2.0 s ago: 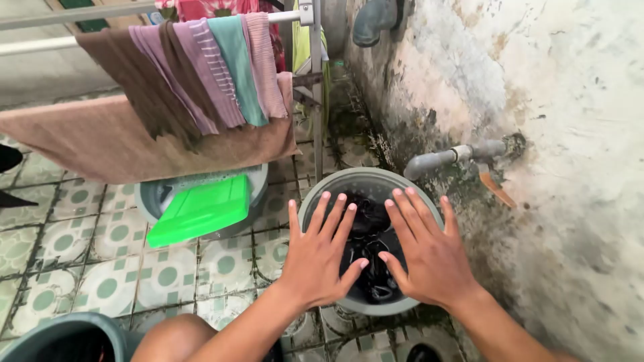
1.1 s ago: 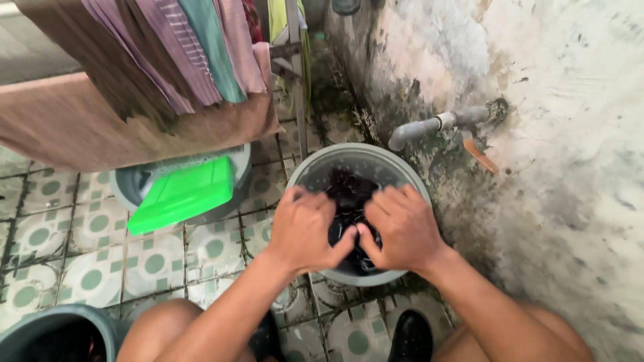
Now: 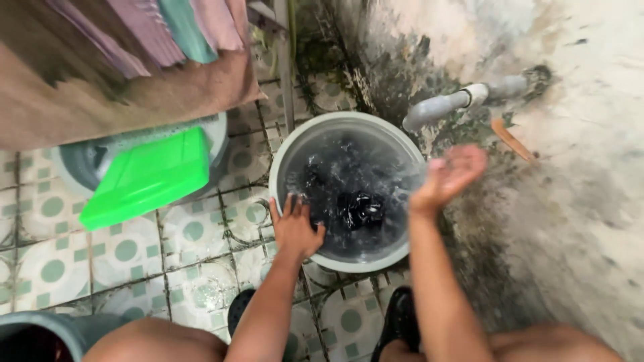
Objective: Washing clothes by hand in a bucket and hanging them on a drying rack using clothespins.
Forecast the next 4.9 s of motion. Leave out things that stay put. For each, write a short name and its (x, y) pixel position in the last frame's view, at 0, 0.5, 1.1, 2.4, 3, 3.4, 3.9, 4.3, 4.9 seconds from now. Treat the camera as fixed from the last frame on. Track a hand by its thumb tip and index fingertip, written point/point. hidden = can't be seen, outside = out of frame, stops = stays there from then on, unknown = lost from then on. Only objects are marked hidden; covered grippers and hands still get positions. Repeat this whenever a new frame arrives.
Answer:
black garment with white splashes: (360, 210) (360, 210) (341, 205) (336, 207) (366, 184) (332, 223) (359, 166) (328, 167) (320, 182)
orange tap lever: (511, 140) (508, 150) (437, 137) stops
left hand: (322, 224)/(303, 205) (318, 217)/(312, 218) (337, 220)/(303, 197) (333, 232)/(319, 208) (355, 243)/(330, 186) (317, 235)/(306, 207) (313, 195)/(298, 169) (323, 133)/(320, 122) (300, 228)/(291, 156)
right hand: (437, 159)/(477, 148) (466, 173)/(517, 154) (360, 220)/(368, 215) (346, 212)/(348, 202) (387, 163)/(393, 157) (330, 232)/(339, 216) (417, 167)/(427, 161) (326, 221)/(341, 167) (340, 165)/(335, 153)

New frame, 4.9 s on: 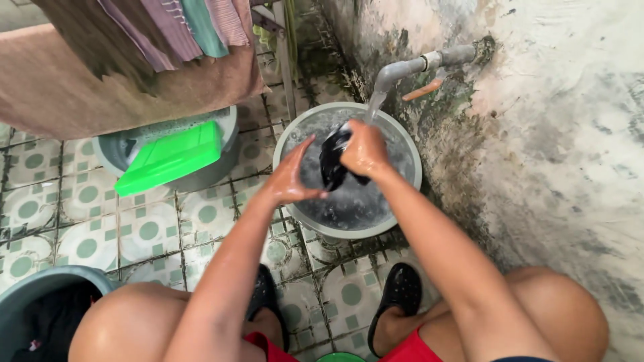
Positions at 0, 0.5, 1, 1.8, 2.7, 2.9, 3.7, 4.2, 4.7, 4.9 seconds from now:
black garment with white splashes: (337, 158) (342, 160) (363, 167) (366, 176) (357, 185) (359, 179) (318, 165) (264, 160) (86, 354) (86, 354)
orange tap lever: (423, 90) (423, 90) (423, 90) (423, 90) (423, 90) (423, 90) (474, 79) (471, 135) stops
left hand: (324, 196)/(313, 134) (336, 181)/(324, 138) (369, 191)/(366, 172) (358, 179)/(357, 153) (330, 181)/(339, 168) (330, 175)/(344, 160) (301, 176)/(287, 154) (258, 179)/(235, 115) (124, 312)/(81, 297) (195, 238)/(177, 212)
right hand: (352, 142)/(348, 133) (339, 180)/(340, 152) (371, 161)/(367, 153) (367, 158)/(361, 144) (349, 206)/(348, 192) (346, 199)/(343, 185) (456, 71)/(445, 94) (379, 148)/(380, 151) (380, 162)/(384, 161) (351, 188)/(354, 187)

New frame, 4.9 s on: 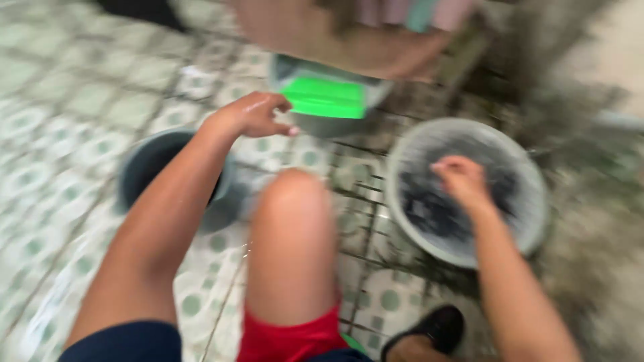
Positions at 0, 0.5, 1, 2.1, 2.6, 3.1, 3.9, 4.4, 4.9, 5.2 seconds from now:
black garment with lettered band: (431, 206) (415, 205) (464, 159) (445, 173) (411, 197) (436, 181) (458, 162) (446, 161) (470, 147) (450, 150)
left hand: (293, 135)/(287, 108) (386, 215)/(393, 197) (425, 195)/(430, 177) (415, 213)/(431, 172) (401, 202)/(404, 186) (409, 218)/(402, 145) (469, 142)/(477, 138) (448, 114)/(452, 161) (461, 162)/(468, 134) (442, 153)/(440, 133)
right hand: (437, 167)/(439, 167) (417, 231)/(415, 202) (485, 129)/(488, 125) (466, 148)/(480, 144) (414, 187)/(424, 176) (454, 158)/(458, 149) (437, 180)/(457, 157) (471, 151)/(468, 140) (467, 163)/(479, 152) (471, 137)/(469, 118)

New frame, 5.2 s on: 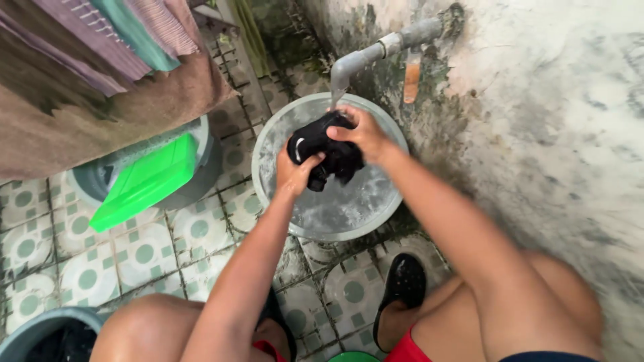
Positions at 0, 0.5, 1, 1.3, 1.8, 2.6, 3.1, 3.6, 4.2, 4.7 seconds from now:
black garment with lettered band: (326, 148) (323, 133) (338, 148) (350, 144) (319, 138) (333, 142) (331, 133) (338, 138) (349, 139) (351, 143)
orange tap lever: (412, 81) (412, 81) (412, 81) (412, 81) (412, 81) (412, 81) (412, 81) (412, 81) (438, 71) (442, 74)
left hand: (321, 155)/(312, 137) (323, 159)/(332, 148) (355, 161)/(344, 125) (348, 157)/(336, 129) (307, 145)/(293, 104) (337, 163)/(325, 137) (330, 139)/(315, 94) (348, 161)/(336, 129) (330, 160)/(325, 128) (341, 165)/(331, 126)
right hand: (331, 130)/(326, 112) (320, 175)/(321, 120) (347, 130)/(337, 112) (362, 150)/(361, 133) (333, 135)/(327, 108) (352, 146)/(345, 124) (344, 139)/(340, 107) (354, 151)/(352, 127) (454, 84)/(435, 83) (360, 183)/(352, 115)

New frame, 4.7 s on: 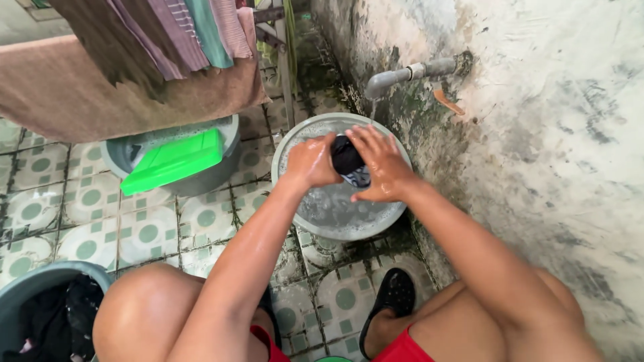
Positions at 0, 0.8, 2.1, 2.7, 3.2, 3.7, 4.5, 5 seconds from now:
black garment with white splashes: (76, 302) (76, 302) (76, 302) (76, 302) outside outside hidden hidden
black garment with lettered band: (348, 159) (341, 156) outside outside outside stops
left hand: (339, 174)/(333, 139) (347, 183)/(332, 138) outside outside outside outside unknown
right hand: (354, 193)/(354, 131) (353, 159)/(342, 135) (11, 311)/outside (66, 328)/(54, 329) (44, 348)/(40, 340) outside unknown

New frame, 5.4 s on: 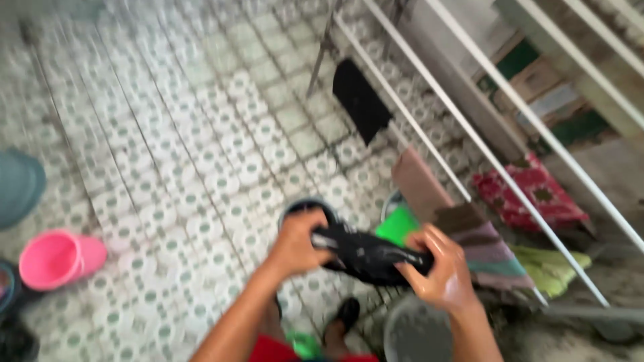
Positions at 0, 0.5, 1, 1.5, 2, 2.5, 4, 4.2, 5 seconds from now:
black garment with white splashes: (370, 256) (280, 160) (282, 58) outside outside outside outside outside outside
left hand: (341, 259)/(325, 236) (218, 206)/(198, 178) (197, 244)/(196, 237) outside outside outside outside outside outside
right hand: (399, 255)/(412, 237) (334, 148)/(337, 140) (288, 42)/(299, 44) outside outside outside outside outside outside

